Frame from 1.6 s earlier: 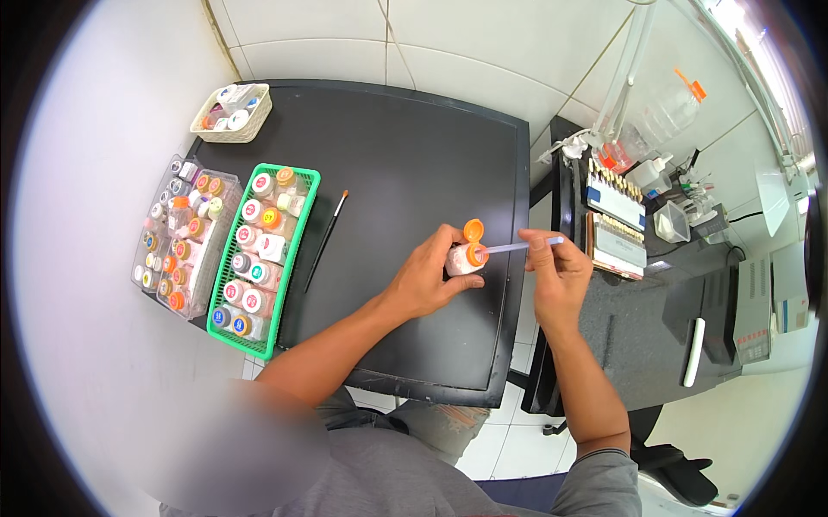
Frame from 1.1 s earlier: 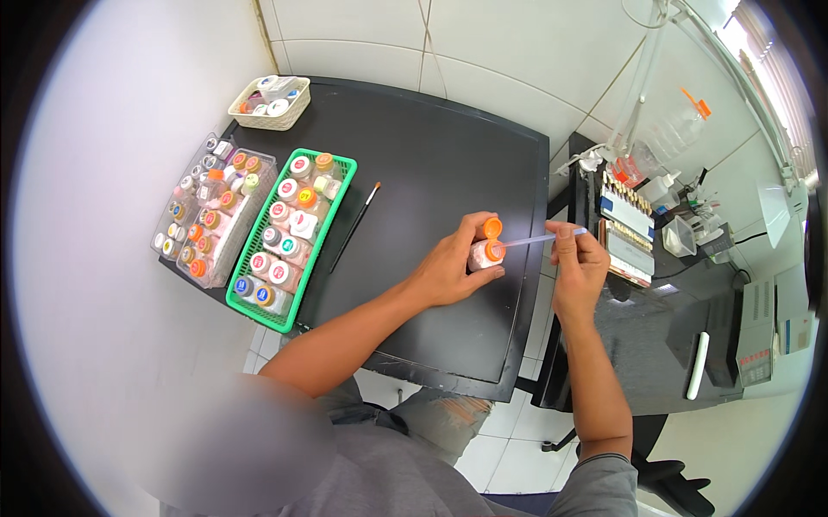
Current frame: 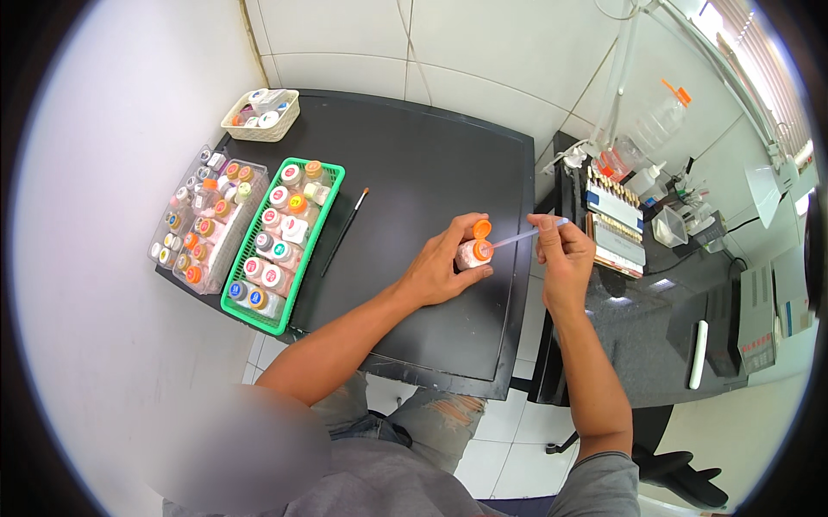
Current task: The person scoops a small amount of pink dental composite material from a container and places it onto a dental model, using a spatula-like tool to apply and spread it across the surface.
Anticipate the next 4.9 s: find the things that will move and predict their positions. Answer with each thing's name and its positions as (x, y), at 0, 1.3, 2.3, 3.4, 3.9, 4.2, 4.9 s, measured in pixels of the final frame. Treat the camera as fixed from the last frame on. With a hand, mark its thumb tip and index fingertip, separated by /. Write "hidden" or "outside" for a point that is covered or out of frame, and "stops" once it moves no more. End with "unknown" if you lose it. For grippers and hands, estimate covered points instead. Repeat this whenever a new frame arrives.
small bottle with orange flip cap: (475, 252) (471, 248) (247, 281) (257, 262) (271, 265) (272, 268) (275, 275)
square clear bottle of pink powder: (279, 280) (279, 280) (281, 282) (296, 250) (315, 265) (314, 269) (468, 252)
white bottle cap with red label: (270, 275) (270, 275) (272, 276) (266, 255) (287, 265) (287, 267) (482, 241)
left hand: (490, 274)/(481, 215) (487, 266)/(479, 221) (272, 291)/(250, 275) (278, 270)/(269, 233) (279, 279)/(287, 249) (275, 284)/(290, 254) (487, 270)/(478, 226)
right hand: (545, 216)/(528, 219) (584, 210)/(555, 213) (578, 210)/(552, 216) (569, 208)/(542, 216) (566, 208)/(538, 217) (563, 208)/(536, 218) (514, 227)/(521, 227)

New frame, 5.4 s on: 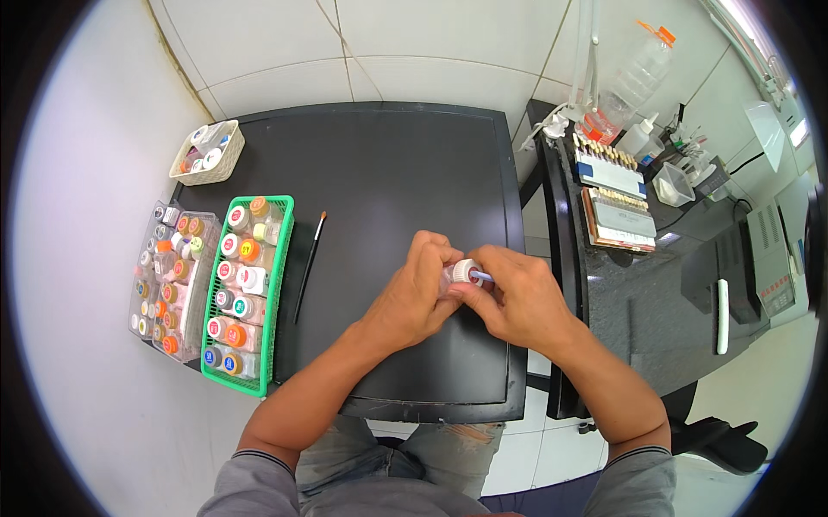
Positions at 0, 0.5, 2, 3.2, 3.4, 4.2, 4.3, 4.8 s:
lavender plastic spatula: (481, 275) hidden (488, 301) (491, 276) (491, 283) (488, 292) (487, 287) (491, 283)
square clear bottle of pink powder: (452, 279) (436, 246) (438, 276) stops
white bottle cap with red label: (467, 271) (483, 268) (471, 279) stops
left hand: (465, 296)/(454, 254) (442, 263)/(436, 226) (467, 287)/(433, 249) (453, 282)/(446, 235) (450, 283)/(446, 234) (450, 283)/(433, 242) (450, 284)/(438, 239) (460, 288)/(445, 244)
right hand: (456, 291)/(472, 269) (486, 285)/(484, 255) (454, 309)/(466, 287) (471, 281)/(475, 270) (466, 292)/(473, 279) (466, 290)/(471, 281) (466, 292)/(472, 284) (469, 289)/(475, 275)

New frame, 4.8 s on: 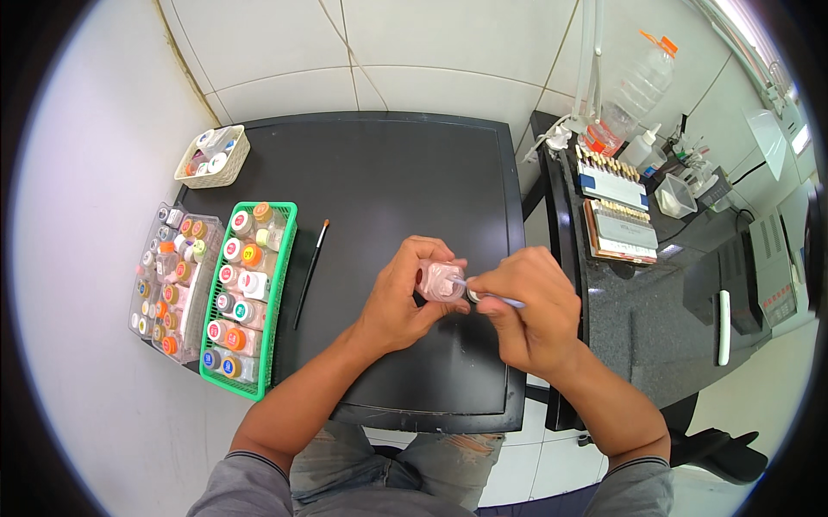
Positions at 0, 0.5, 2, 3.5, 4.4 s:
lavender plastic spatula: (490, 295) (484, 311) (485, 303) (484, 292) (474, 306)
right hand: (468, 300)/(474, 286) (461, 315)/(466, 298) (466, 304)/(474, 294) (462, 300)/(468, 288) (457, 315)/(462, 298)

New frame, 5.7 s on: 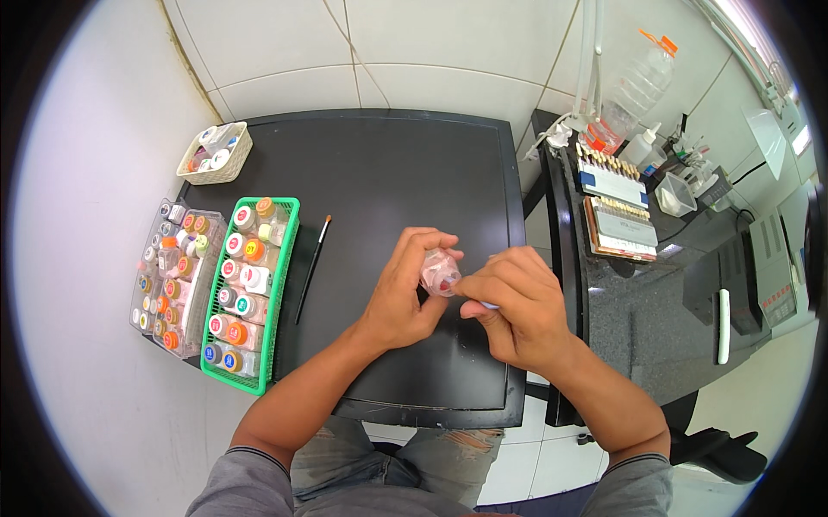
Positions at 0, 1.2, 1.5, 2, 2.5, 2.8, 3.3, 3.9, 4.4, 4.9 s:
left hand: (461, 290)/(454, 240) (469, 299)/(442, 245) (464, 295)/(447, 240) (457, 283)/(428, 242) (455, 284)/(442, 238) (454, 281)/(449, 237) (458, 288)/(438, 244) (459, 286)/(454, 235) (471, 298)/(440, 252) (454, 293)/(456, 248)

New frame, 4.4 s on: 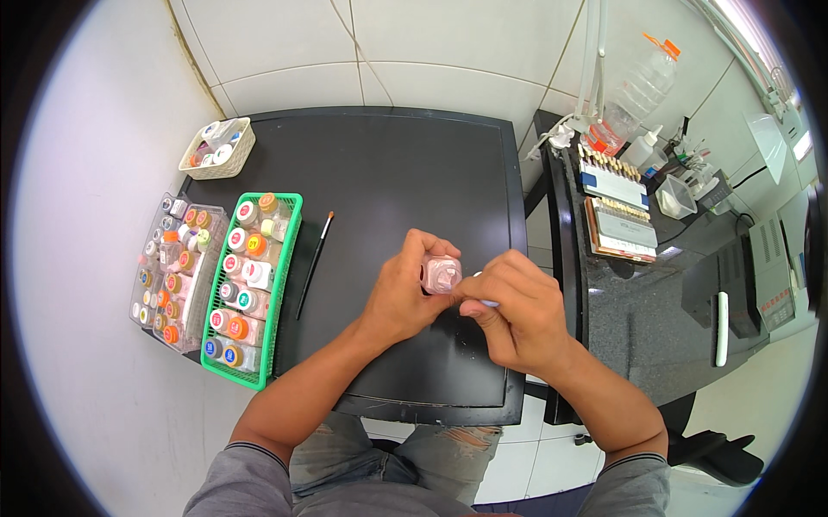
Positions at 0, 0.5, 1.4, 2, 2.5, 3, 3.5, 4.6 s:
lavender plastic spatula: (479, 300) (478, 297) (480, 294) (491, 243) (483, 245) (492, 242) (477, 235) (469, 291)
square clear bottle of pink powder: (441, 274) (444, 270) (442, 263) (463, 261) (460, 259) (463, 262) (455, 262) (453, 260)
left hand: (472, 295)/(442, 249) (454, 291)/(457, 246) (454, 280)/(450, 236) (477, 273)/(471, 242) (476, 272)/(472, 242) (477, 276)/(473, 245) (475, 274)/(469, 245) (459, 268)/(457, 233)
right hand: (457, 302)/(463, 291) (460, 299)/(462, 281) (458, 299)/(464, 282) (561, 319)/(638, 211) unknown

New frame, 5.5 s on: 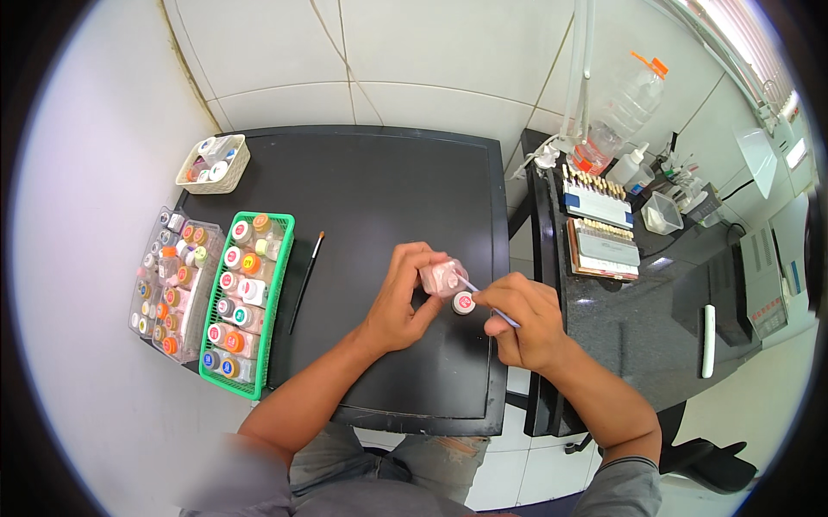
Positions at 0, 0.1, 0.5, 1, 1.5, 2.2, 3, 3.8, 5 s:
lavender plastic spatula: (486, 300) (485, 307) (482, 321) (486, 311) (480, 309) (468, 322) (475, 325) (474, 323) (468, 318)
square clear bottle of pink powder: (442, 277) (444, 282) (442, 283) (450, 286) (445, 283) (441, 294) (442, 297) (438, 291) (438, 291)
left hand: (437, 293)/(441, 253) (440, 294)/(442, 260) (443, 292)/(438, 263) (450, 299)/(449, 265) (443, 298)/(451, 259) (454, 310)/(449, 272) (469, 328)/(453, 278) (438, 307)/(450, 269) (462, 319)/(448, 270)
right hand: (467, 327)/(477, 300) (467, 335)/(478, 306) (458, 353)/(473, 321) (460, 324)/(473, 304) (460, 325)/(470, 306) (449, 335)/(459, 315) (453, 331)/(460, 317) (452, 329)/(457, 311) (455, 324)/(457, 309)

